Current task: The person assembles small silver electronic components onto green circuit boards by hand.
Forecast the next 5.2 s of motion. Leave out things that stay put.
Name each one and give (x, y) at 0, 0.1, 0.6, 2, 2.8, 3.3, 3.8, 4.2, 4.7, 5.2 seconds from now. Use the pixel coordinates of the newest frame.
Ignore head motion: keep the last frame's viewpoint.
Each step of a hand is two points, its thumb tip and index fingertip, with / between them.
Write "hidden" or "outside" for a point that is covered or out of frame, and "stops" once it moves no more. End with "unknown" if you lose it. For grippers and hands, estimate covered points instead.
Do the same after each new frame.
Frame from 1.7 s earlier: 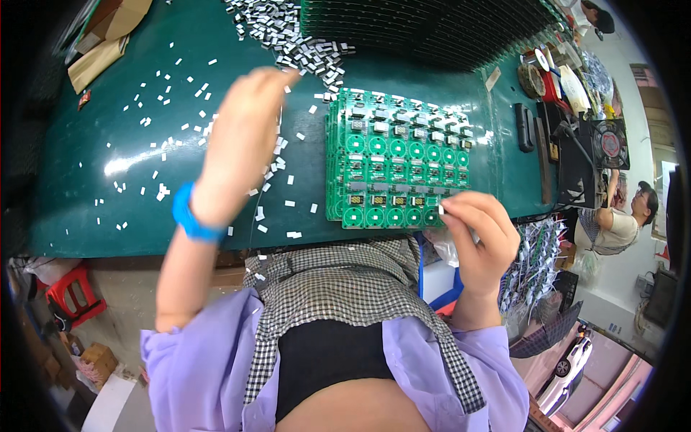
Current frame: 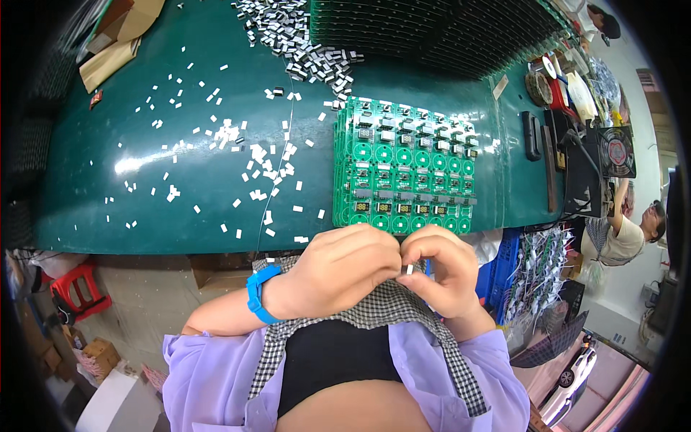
small black and silver component: (408, 269) (409, 262) (455, 220) (455, 212) stops
small black and silver component: hidden hidden hidden (395, 256) (403, 266) (399, 272) (400, 277) (406, 295) (408, 284) (466, 237)
left hand: (391, 270)/(397, 256) (391, 264)/(401, 248) (327, 170)/(351, 153) (386, 265)/(385, 250) (385, 274)/(389, 265) (388, 272)/(386, 261) (387, 276)/(388, 267) (391, 289)/(397, 276) (390, 280)/(404, 269) (380, 271)/(371, 270)
right hand: (391, 278)/(402, 254) (395, 269)/(410, 249) (452, 227)/(461, 218) (392, 269)/(398, 241) (412, 256)/(399, 251) (392, 277)/(403, 260) (387, 279)/(399, 264) (394, 293)/(401, 279) (402, 284)/(415, 275) (456, 243)/(467, 236)

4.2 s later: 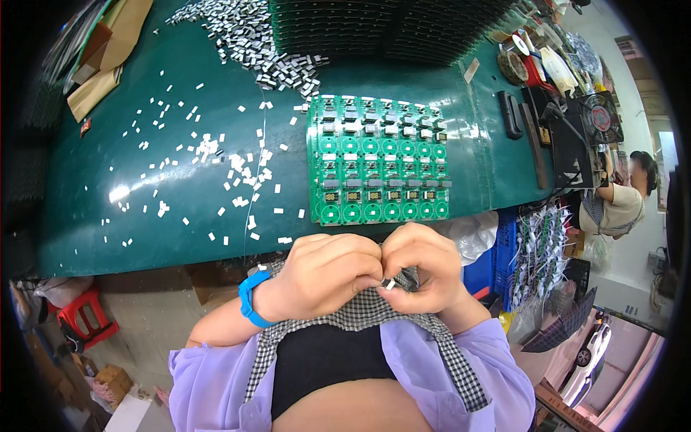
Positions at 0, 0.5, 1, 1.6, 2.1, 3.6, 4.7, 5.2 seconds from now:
green circuit board panel: (382, 160) (382, 160) (382, 160) (382, 160) (384, 159) outside stops
small black and silver component: (389, 284) (390, 272) (446, 219) (442, 198) (440, 195) hidden hidden hidden
left hand: (374, 280)/(377, 265) (372, 271)/(383, 257) (361, 263)/(349, 262) (341, 229)/(325, 155) (339, 224)/(315, 145) (241, 84)/(241, 69) (352, 242)/(358, 232) (343, 240)/(359, 239)
right hand: (377, 283)/(380, 268) (385, 274)/(395, 262) (436, 227)/(446, 218) (450, 205)/(451, 196) (450, 161)/(442, 161) outside (370, 213)/(354, 203) (366, 199)/(360, 185)

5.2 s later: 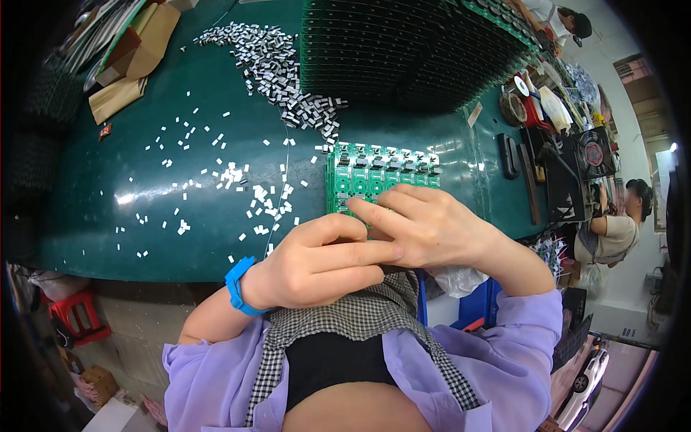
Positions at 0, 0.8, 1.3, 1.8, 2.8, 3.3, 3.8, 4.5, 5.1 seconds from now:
left hand: (358, 271)/(373, 270) (377, 264)/(384, 252) (375, 264)/(385, 255) (376, 263)/(383, 254) (370, 257)/(382, 248) (386, 268)/(388, 253) (385, 267)/(381, 256) stops
right hand: (378, 236)/(374, 224) (386, 254)/(393, 250) (389, 261)/(391, 256) (387, 261)/(388, 256) (390, 243)/(399, 240) (388, 242)/(387, 225) (388, 236)/(396, 234) (390, 239)/(390, 227) (390, 237)/(401, 234)

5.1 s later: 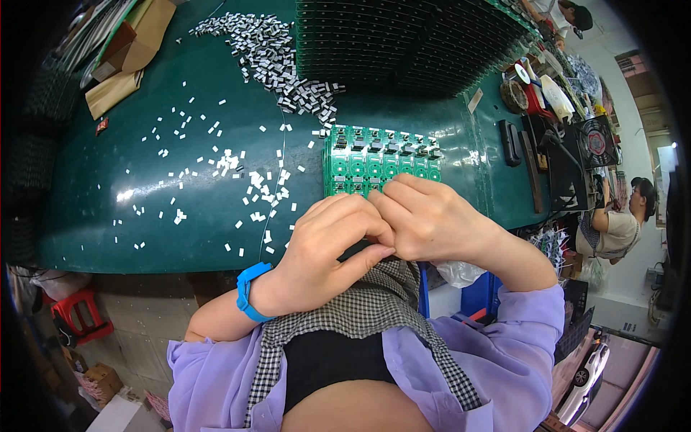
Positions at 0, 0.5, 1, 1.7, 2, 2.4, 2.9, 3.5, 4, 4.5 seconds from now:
left hand: (384, 252)/(381, 241) (375, 251)/(382, 238) (367, 260)/(382, 246) (366, 246)/(383, 237) (373, 247)/(385, 235) (378, 250)/(388, 241) (381, 260)/(391, 245) (388, 262)/(395, 244) (390, 257)/(395, 244) (385, 254)/(395, 244)
right hand: (390, 222)/(401, 219) (406, 235)/(406, 228) (400, 245)/(407, 237) (405, 235)/(406, 226) (404, 232)/(409, 227) (402, 232)/(406, 224) (396, 239)/(395, 226) (390, 242)/(387, 227) (394, 234)/(393, 225) (395, 244)/(399, 238)

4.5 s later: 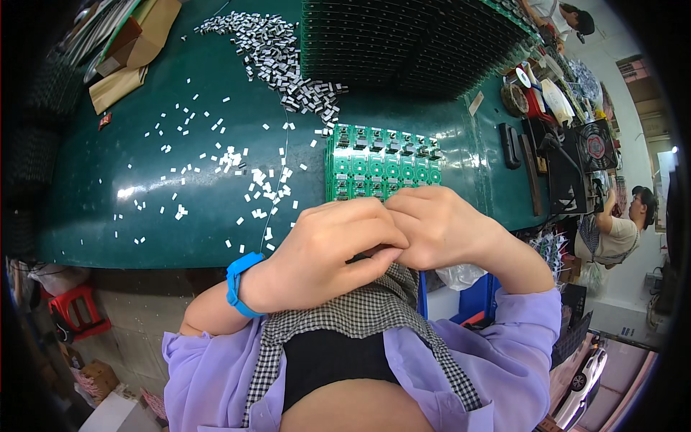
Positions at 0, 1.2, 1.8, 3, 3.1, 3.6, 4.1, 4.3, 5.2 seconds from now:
left hand: (386, 251)/(396, 241) (378, 242)/(387, 234) (375, 261)/(391, 242) (389, 261)/(394, 249) (391, 259)/(395, 248) (390, 257)/(397, 241) (427, 280)/(438, 258) (429, 267)/(433, 253) (427, 256)/(429, 248)
right hand: (396, 243)/(400, 237) (379, 274)/(390, 254) (380, 274)/(384, 259) (393, 243)/(402, 234) (394, 245)/(402, 238) (378, 296)/(407, 274) (469, 336)/(450, 295) (485, 322)/(456, 289) (486, 314)/(456, 280)

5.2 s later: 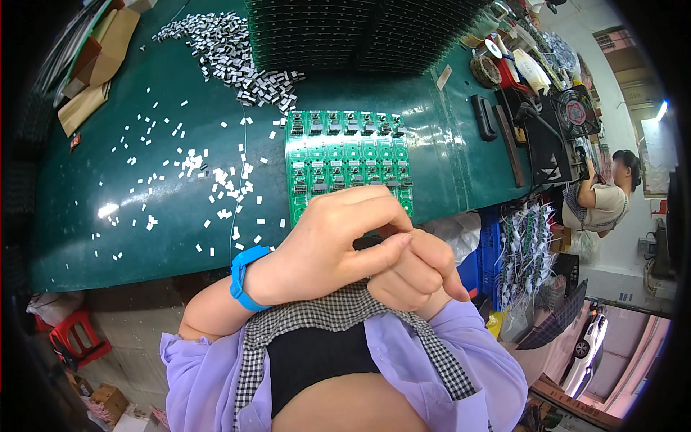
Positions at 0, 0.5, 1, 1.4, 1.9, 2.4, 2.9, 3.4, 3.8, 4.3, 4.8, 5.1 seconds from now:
left hand: (396, 240)/(398, 231) (392, 238)/(396, 228) (394, 239)/(395, 227) (393, 242)/(396, 228) (388, 239)/(394, 226) (379, 249)/(388, 235) (368, 268)/(384, 240) (372, 266)/(385, 245) (363, 280)/(379, 252) (378, 263)/(383, 248) (371, 271)/(383, 252) (366, 281)/(381, 252)
right hand: (470, 297)/(433, 263) (463, 299)/(439, 276) (464, 300)/(437, 273) (464, 301)/(437, 274) (458, 304)/(433, 273) (414, 329)/(421, 272) (386, 328)/(413, 276) (392, 335)/(414, 279) (377, 333)/(410, 283) (388, 343)/(411, 288) (390, 341)/(410, 287) (383, 339)/(410, 286)

